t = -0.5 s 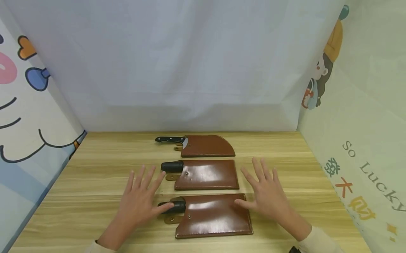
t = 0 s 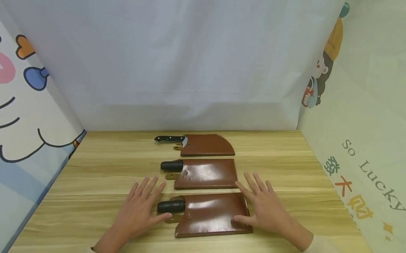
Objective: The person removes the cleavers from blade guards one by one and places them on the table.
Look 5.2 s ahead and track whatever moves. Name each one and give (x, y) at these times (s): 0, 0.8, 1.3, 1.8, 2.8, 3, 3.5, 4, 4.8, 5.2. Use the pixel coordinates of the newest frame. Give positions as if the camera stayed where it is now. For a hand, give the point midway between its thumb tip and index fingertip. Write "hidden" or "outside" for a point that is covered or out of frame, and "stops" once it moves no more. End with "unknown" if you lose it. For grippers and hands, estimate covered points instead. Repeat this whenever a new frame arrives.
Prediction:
black-bladed cleaver: (173, 206) (173, 206) (176, 205) (176, 205) (174, 198) (173, 198) (171, 197) (170, 197) (168, 195) (171, 197)
brown leather blade guard: (213, 214) (213, 214) (212, 214) (211, 214) (211, 207) (211, 206) (209, 206) (211, 206) (215, 204) (218, 203)
left hand: (168, 194) (174, 201) (177, 201) (176, 201) (175, 194) (175, 194) (173, 194) (172, 193) (164, 190) (159, 189)
right hand: (231, 195) (227, 209) (227, 210) (228, 208) (230, 203) (230, 201) (229, 201) (231, 201) (235, 200) (238, 200)

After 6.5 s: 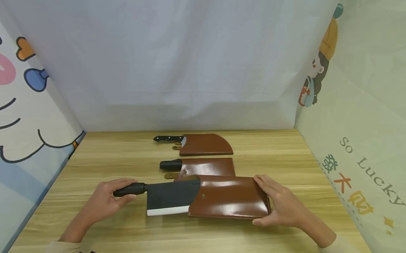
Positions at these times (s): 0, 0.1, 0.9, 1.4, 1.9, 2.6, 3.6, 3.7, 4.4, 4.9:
black-bladed cleaver: (162, 195) (160, 195) (155, 201) (156, 209) stops
brown leather blade guard: (229, 197) (231, 197) (242, 201) (246, 206) (245, 210) stops
left hand: (140, 185) (139, 185) (127, 189) (129, 195) (128, 196) (130, 198) (155, 169) (159, 166) (173, 160) (173, 162)
right hand: (248, 194) (250, 194) (260, 197) (264, 203) (262, 204) (260, 206) (242, 174) (238, 171) (219, 168) (217, 169)

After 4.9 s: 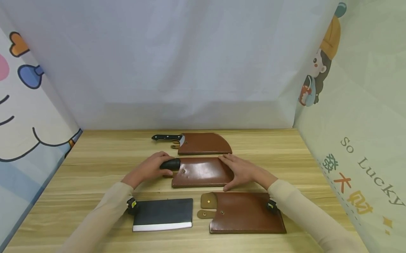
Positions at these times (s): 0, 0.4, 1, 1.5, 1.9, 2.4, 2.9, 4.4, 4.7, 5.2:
brown leather blade guard: (204, 172) (204, 173) (205, 169) (207, 168) (207, 169) (211, 171) hidden (220, 170) (223, 170) (227, 168)
left hand: (173, 163) (173, 163) (173, 160) (175, 160) (174, 162) (171, 162) (168, 161) (156, 159) (153, 159) (147, 158)
right hand: (217, 169) (218, 169) (221, 165) (224, 164) (224, 165) (227, 167) unknown

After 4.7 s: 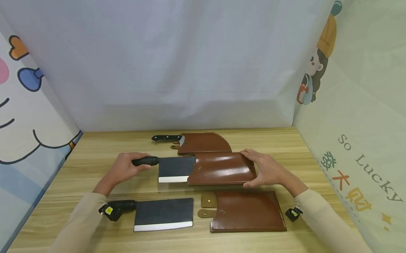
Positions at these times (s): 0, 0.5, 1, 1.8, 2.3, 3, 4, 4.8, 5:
black-bladed cleaver: (168, 167) (166, 167) (163, 169) (157, 175) (155, 174) (156, 176) stops
brown leather blade guard: (221, 169) (225, 168) (230, 167) (238, 169) (237, 168) (236, 170) stops
left hand: (152, 159) (145, 158) (138, 159) (132, 165) (130, 164) (133, 166) (145, 143) (157, 135) (158, 135)
right hand: (237, 166) (241, 165) (246, 165) (254, 166) (252, 166) (251, 167) (243, 151) (223, 141) (220, 141)

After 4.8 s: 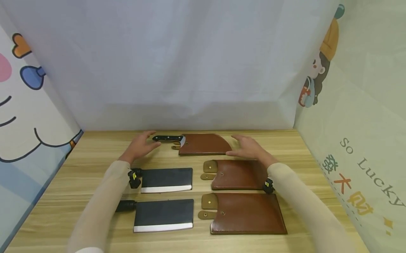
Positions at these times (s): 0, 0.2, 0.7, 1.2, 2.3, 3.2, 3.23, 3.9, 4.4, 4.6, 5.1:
silver cleaver with riveted handle: (170, 138) (170, 138) (169, 138) (170, 138) (175, 139) (176, 146) (176, 146) (179, 146) (179, 148) stops
curved brown leather blade guard: (205, 145) (205, 145) (203, 144) (203, 144) (212, 145) (213, 153) (213, 153) (216, 152) (217, 152) (217, 152) (221, 152)
left hand: (158, 137) (159, 137) (161, 137) (161, 138) (167, 138) (167, 145) (167, 145) (164, 143) (157, 143) (155, 142) (152, 144)
right hand: (225, 143) (222, 143) (217, 144) (215, 145) (225, 146) (228, 155) (228, 155) (231, 154) (232, 154) (232, 155) (236, 155)

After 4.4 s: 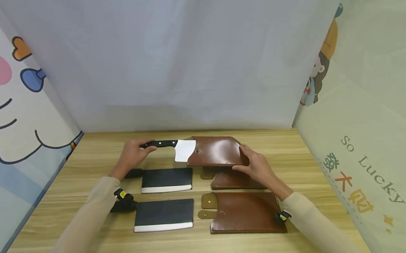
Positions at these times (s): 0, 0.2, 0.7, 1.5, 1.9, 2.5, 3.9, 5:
silver cleaver with riveted handle: (178, 148) (177, 148) (177, 149) (175, 150) (174, 149) (173, 150) (155, 150) (157, 154)
curved brown leather blade guard: (216, 151) (217, 151) (221, 151) (225, 151) (228, 150) (230, 151) (231, 141) (229, 143)
left hand: (156, 143) (154, 143) (152, 144) (146, 145) (143, 144) (141, 144) (122, 142) (127, 147)

